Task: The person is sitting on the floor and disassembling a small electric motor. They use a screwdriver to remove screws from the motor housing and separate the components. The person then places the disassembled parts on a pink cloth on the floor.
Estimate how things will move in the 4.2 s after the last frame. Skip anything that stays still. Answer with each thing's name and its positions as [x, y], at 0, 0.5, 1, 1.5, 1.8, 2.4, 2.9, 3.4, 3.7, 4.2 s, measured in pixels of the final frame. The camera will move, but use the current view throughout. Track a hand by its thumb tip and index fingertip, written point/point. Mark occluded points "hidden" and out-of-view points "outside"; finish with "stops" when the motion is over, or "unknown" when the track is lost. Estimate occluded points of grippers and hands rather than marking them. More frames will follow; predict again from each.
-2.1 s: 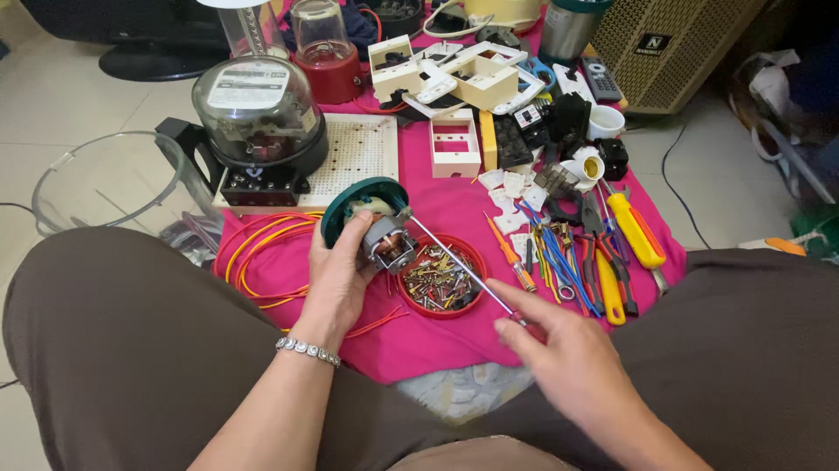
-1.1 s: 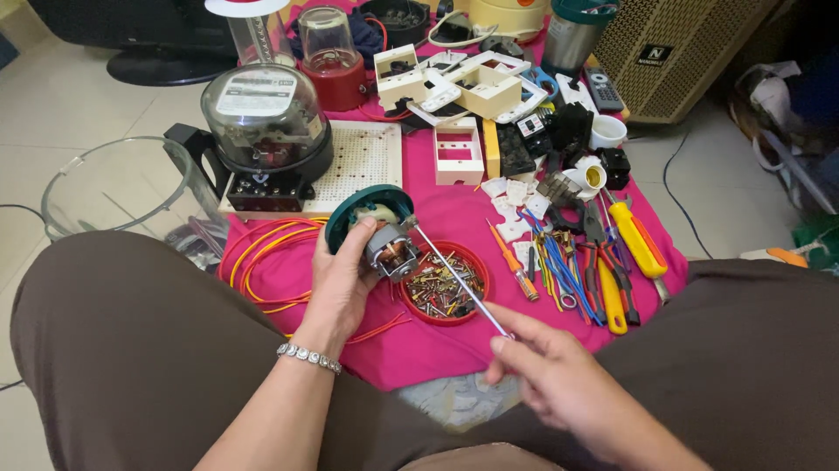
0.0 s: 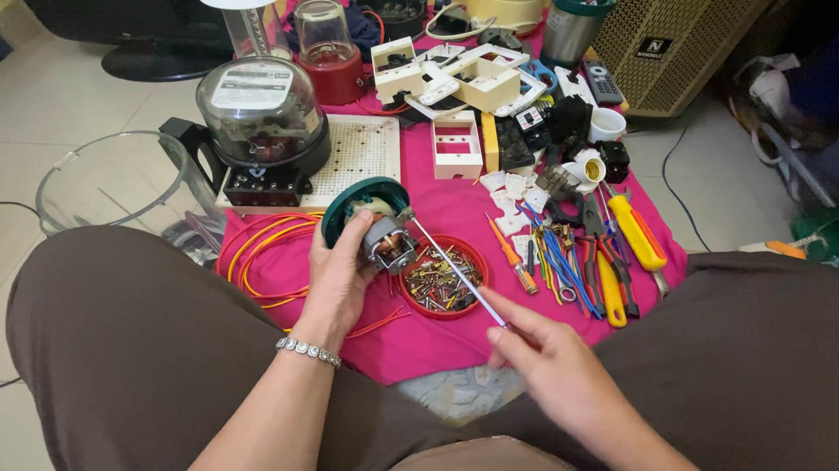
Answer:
long red-handled screwdriver: [486, 304] [486, 307] [495, 314] [498, 311] [501, 297] [495, 307] [502, 297] [496, 310] stops
right hand: [496, 337]/[483, 294] [510, 326]/[483, 298] [510, 320]/[483, 309] [522, 316]/[480, 300] [509, 330]/[507, 290] [507, 340]/[500, 318] [518, 337]/[508, 304] [523, 321]/[494, 341] [529, 308]/[498, 327] [512, 342]/[499, 331]

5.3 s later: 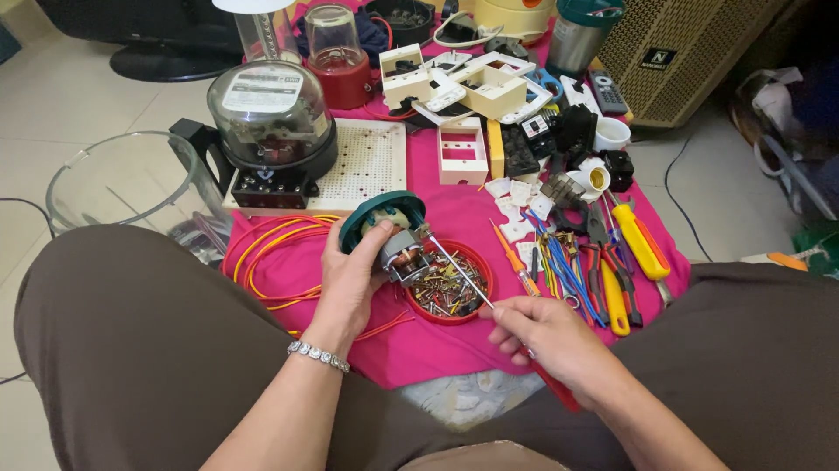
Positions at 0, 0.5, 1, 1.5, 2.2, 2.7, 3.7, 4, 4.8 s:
electric motor with green housing: [389, 235] [389, 236] [386, 236] [382, 227] [395, 232] [413, 225] [409, 218] [402, 219] [353, 211]
long red-handled screwdriver: [503, 322] [507, 322] [516, 306] [499, 293] [460, 300] [471, 288] [458, 206] [437, 200] [498, 279]
left hand: [384, 227]/[373, 214] [385, 228]/[370, 213] [391, 216]/[366, 211] [380, 209]/[365, 209] [393, 214]/[374, 207] [397, 223]/[385, 199] [408, 209]/[396, 204] [401, 207]/[385, 206] [312, 191]/[348, 213]
right hand: [501, 313]/[483, 322] [495, 314]/[492, 319] [499, 296]/[497, 289] [481, 274]/[475, 277] [436, 235]/[437, 265] [447, 250]/[430, 252] [411, 256]/[443, 214] [395, 256]/[422, 203] [491, 287]/[481, 272]

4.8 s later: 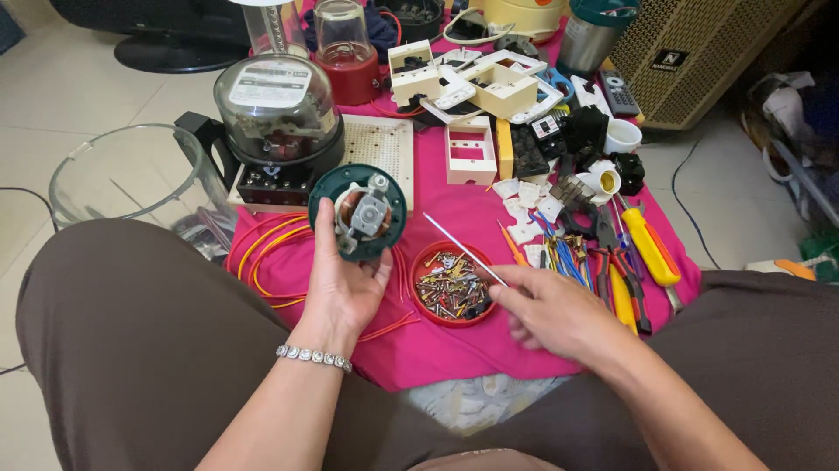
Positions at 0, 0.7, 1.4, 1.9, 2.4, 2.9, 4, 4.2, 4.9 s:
electric motor with green housing: [361, 212] [364, 214] [361, 214] [365, 216] [374, 222] stops
long red-handled screwdriver: [506, 285] [501, 303] [497, 305] [495, 298] [496, 298] [496, 297] [499, 295] [498, 296] [502, 302]
left hand: [319, 191]/[355, 213] [337, 206]/[364, 209] [335, 208]/[355, 211] [343, 209]/[359, 211] [360, 211]/[363, 213] [364, 211]/[366, 212] [368, 209]/[367, 203] stops
right hand: [500, 293]/[488, 277] [507, 321]/[490, 294] [505, 334]/[487, 294] [513, 333]/[493, 293] [513, 327]/[492, 289] [515, 330]/[494, 290] [518, 328]/[497, 291] [517, 330]/[495, 291] [524, 319]/[492, 288]

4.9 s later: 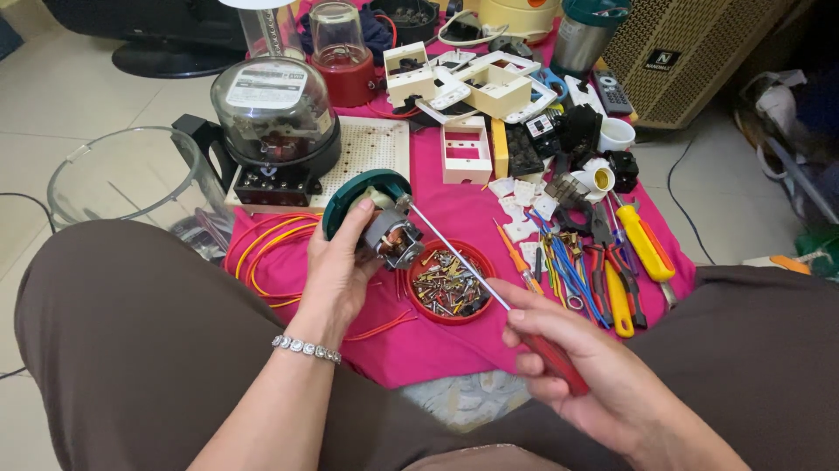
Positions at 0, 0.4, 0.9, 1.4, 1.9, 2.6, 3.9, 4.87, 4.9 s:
right hand: [520, 315]/[488, 285] [508, 324]/[479, 291] [518, 312]/[481, 291] [501, 327]/[485, 277] [509, 340]/[492, 281] [515, 332]/[491, 277] [532, 323]/[493, 298] [518, 330]/[496, 298] [517, 326]/[493, 303]

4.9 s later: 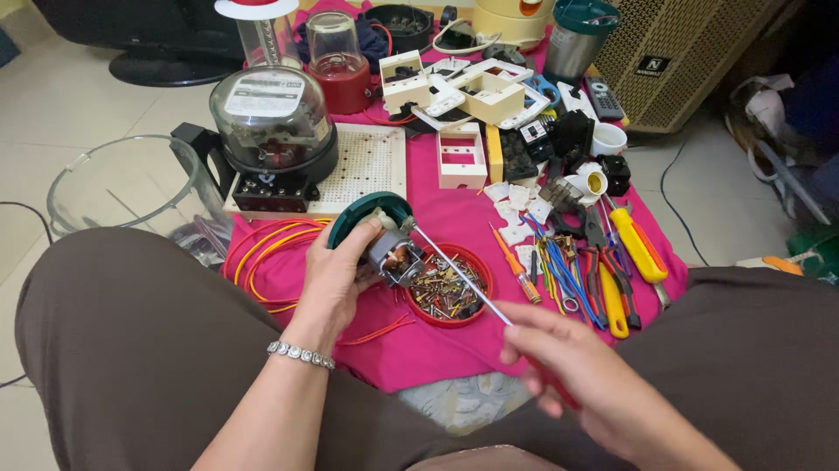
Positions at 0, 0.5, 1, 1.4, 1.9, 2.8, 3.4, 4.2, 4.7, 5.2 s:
long red-handled screwdriver: [497, 313] [495, 309] [495, 311] [505, 295] [499, 302] [496, 314] [500, 317] stops
left hand: [371, 225]/[372, 218] [370, 225]/[370, 217] [369, 228]/[370, 221] [371, 227]/[370, 220] [370, 228]/[370, 220] [374, 228]/[377, 220] [376, 228]/[374, 219] [379, 232]/[376, 223] [393, 228]/[377, 217] [393, 230]/[374, 217]
right hand: [512, 331]/[489, 309] [514, 328]/[492, 313] [511, 334]/[493, 313] [523, 332]/[512, 295] [518, 341]/[510, 308] [500, 346]/[492, 338] [497, 323]/[488, 328] [492, 314]/[481, 310] [489, 299]/[481, 301] [485, 294]/[472, 300]

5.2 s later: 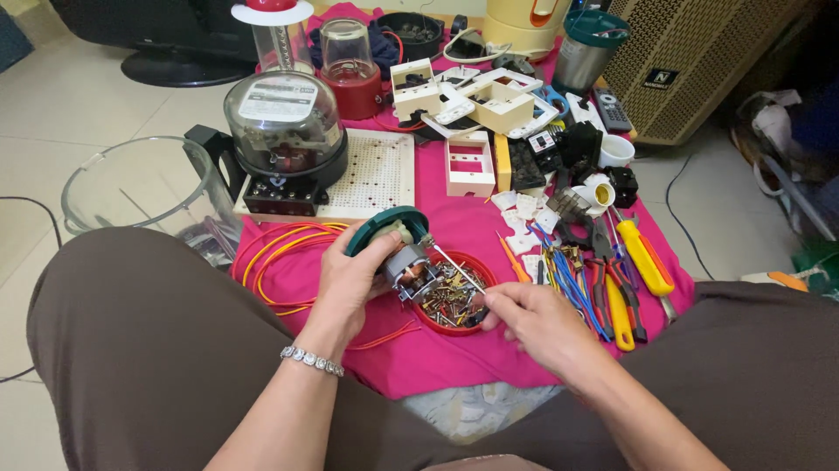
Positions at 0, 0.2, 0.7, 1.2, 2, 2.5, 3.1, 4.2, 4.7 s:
electric motor with green housing: [396, 251] [393, 250] [396, 250] [399, 251] [404, 253] [402, 253] [391, 245] [375, 230] [404, 239]
long red-handled screwdriver: [513, 321] [511, 317] [516, 313] [526, 313] [491, 295] [488, 289] [495, 290] [535, 265] [493, 276]
left hand: [402, 233]/[383, 220] [402, 230]/[386, 219] [401, 230]/[386, 217] [404, 231]/[387, 219] [406, 236]/[388, 219] [410, 234]/[390, 217] [396, 228]/[374, 213] [355, 209]/[364, 221] [397, 221]/[381, 210]
right hand: [492, 300]/[478, 305] [484, 305]/[487, 299] [484, 288]/[473, 289] [479, 264]/[466, 279] [435, 245]/[444, 256] [437, 252]/[443, 257] [445, 258]/[453, 254] [513, 228]/[530, 210] [408, 228]/[433, 235]

